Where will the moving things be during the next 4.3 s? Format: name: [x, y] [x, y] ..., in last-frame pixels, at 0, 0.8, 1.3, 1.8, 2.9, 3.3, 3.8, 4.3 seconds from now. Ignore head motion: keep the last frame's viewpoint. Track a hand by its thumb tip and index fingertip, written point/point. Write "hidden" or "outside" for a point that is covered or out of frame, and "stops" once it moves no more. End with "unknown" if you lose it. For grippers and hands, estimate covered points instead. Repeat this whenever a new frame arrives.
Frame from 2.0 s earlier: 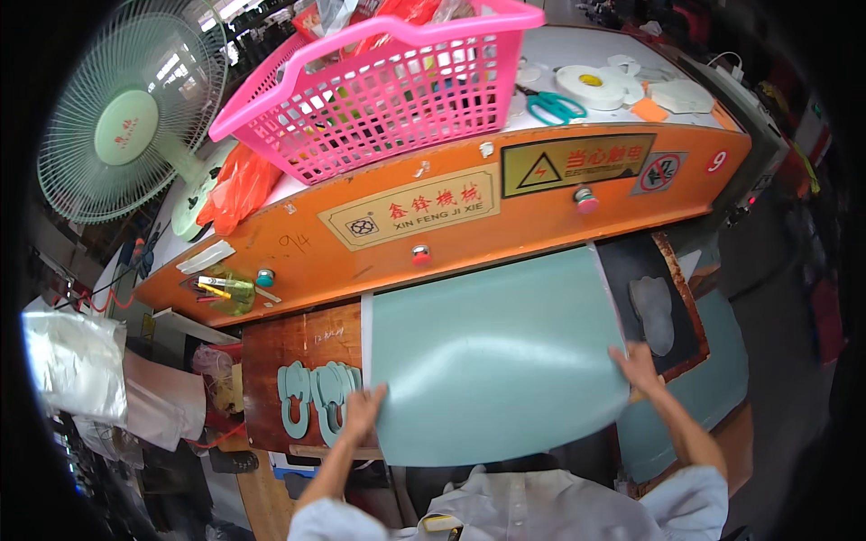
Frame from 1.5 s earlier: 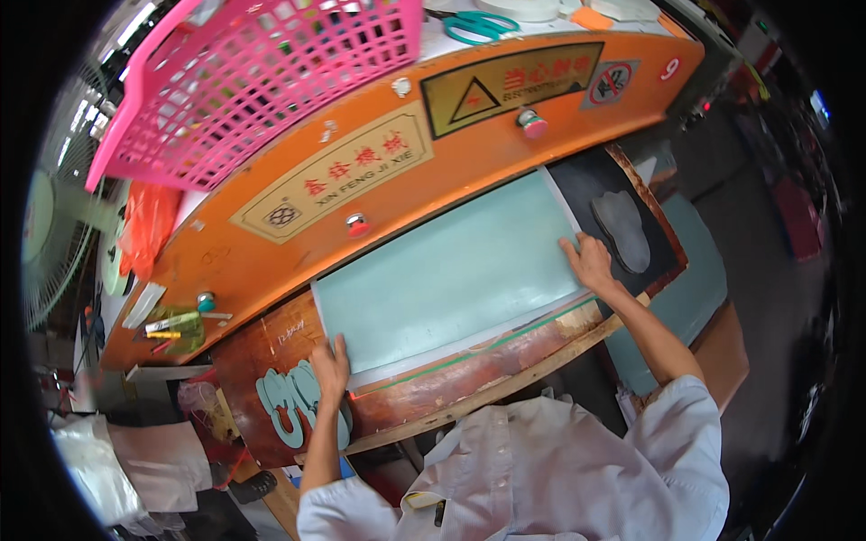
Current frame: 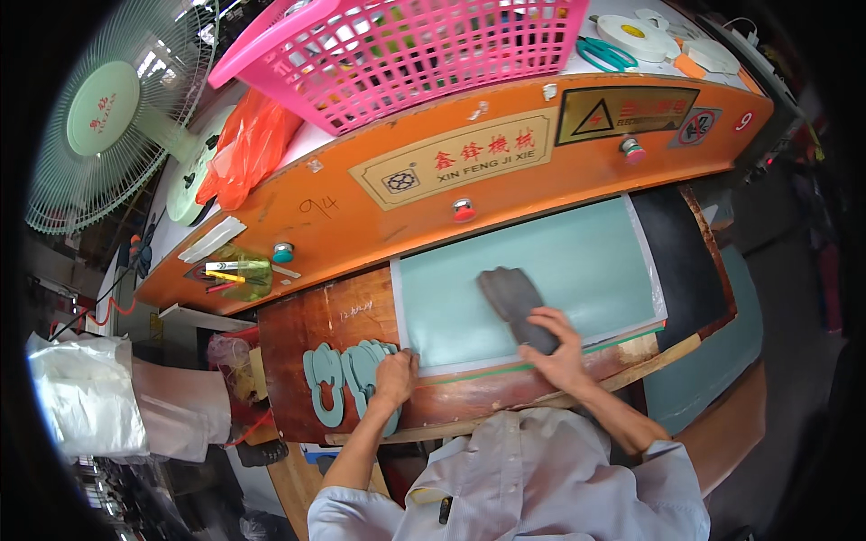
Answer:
dark gray cutting die: [518, 307] [437, 293] hidden hidden [444, 321] [513, 322] [502, 278] hidden
sliding wooden press tray: [501, 331] [483, 324] [495, 325] [510, 292] [498, 360] [497, 372] [506, 325] [518, 283]
left hand: [416, 357]/[409, 362] [424, 383]/[420, 393] [427, 369]/[425, 374] [410, 334]/[408, 346] [442, 440]/[441, 450] [460, 461]/[459, 464] [442, 394]/[442, 399] [420, 323]/[420, 339]
right hand: [520, 350]/[529, 322] [432, 339]/[439, 312] [625, 179]/[628, 187] [547, 312]/[549, 307] [445, 373]/[449, 338] [512, 378]/[519, 347] [507, 308]/[521, 279] [606, 249]/[608, 246]

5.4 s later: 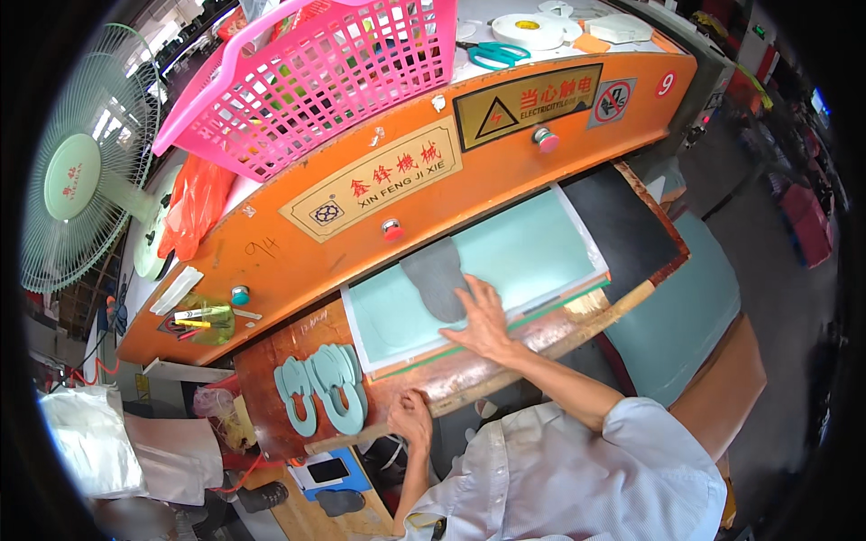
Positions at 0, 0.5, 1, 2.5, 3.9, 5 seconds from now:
dark gray cutting die: [437, 277] [514, 285] [488, 246] [481, 233] [541, 215] hidden
sliding wooden press tray: [460, 322] [465, 338] [460, 310] [470, 293] [473, 289] [479, 243]
left hand: [410, 391]/[413, 402] [444, 445]/[445, 449] [434, 383]/[435, 387] [414, 346]/[416, 355] [424, 352]/[424, 358] [387, 291]/[388, 296]
right hand: [451, 325]/[459, 294] [525, 335]/[527, 301] [495, 283]/[499, 256] [528, 299]/[531, 299] [547, 201]/[553, 190] [492, 265]/[497, 265]

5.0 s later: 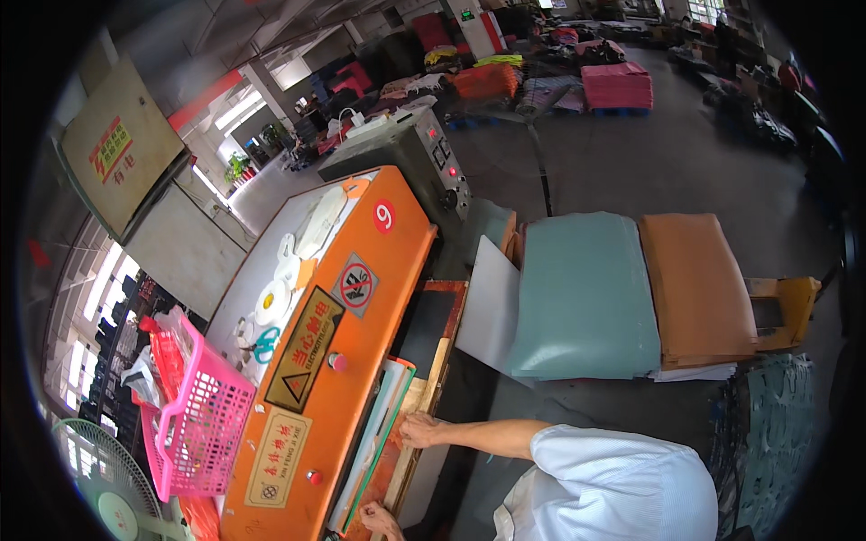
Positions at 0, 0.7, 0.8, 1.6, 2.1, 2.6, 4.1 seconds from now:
large teal sheet: [368, 440] [368, 440] [368, 440] [421, 452] [422, 446] [432, 451] [421, 459]
dark gray cutting die: hidden [436, 405] [449, 409] [518, 347] stops
sliding wooden press tray: [392, 433] [448, 476] [451, 473] [458, 470] stops
teal cut-out shoe piece: hidden [409, 454] [409, 454] [409, 454] [460, 404] [315, 507] hidden
left hand: [368, 504]/[373, 506] [461, 516]/[463, 510] [474, 523]/[480, 517] [493, 529]/[507, 530] [509, 424]/[498, 418] [318, 502]/[338, 501] [471, 518]/[450, 507]
right hand: [407, 442]/[412, 438] [458, 431]/[447, 405] [470, 433]/[458, 409] [535, 415]/[539, 413] [529, 416]/[521, 424] [519, 432]/[520, 444] [488, 512]/[484, 516]

